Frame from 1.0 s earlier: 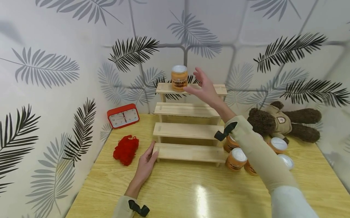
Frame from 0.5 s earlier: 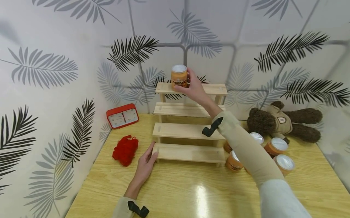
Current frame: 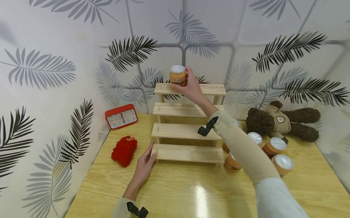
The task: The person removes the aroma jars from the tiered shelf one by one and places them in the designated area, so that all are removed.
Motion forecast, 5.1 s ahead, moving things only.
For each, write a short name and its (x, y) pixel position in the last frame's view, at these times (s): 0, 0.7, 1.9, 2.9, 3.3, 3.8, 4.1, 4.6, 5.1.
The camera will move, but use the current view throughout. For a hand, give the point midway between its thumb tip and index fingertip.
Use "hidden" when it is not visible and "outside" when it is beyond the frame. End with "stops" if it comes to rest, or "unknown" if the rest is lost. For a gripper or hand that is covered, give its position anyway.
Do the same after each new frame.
orange aroma jar with silver lid: (178, 78) (181, 78) (218, 89) (273, 120) (294, 131) (320, 148) (322, 159) (309, 171) (306, 171)
right hand: (178, 79) (180, 79) (215, 89) (266, 117) (285, 129) (307, 143) (312, 154) (301, 165) (297, 165)

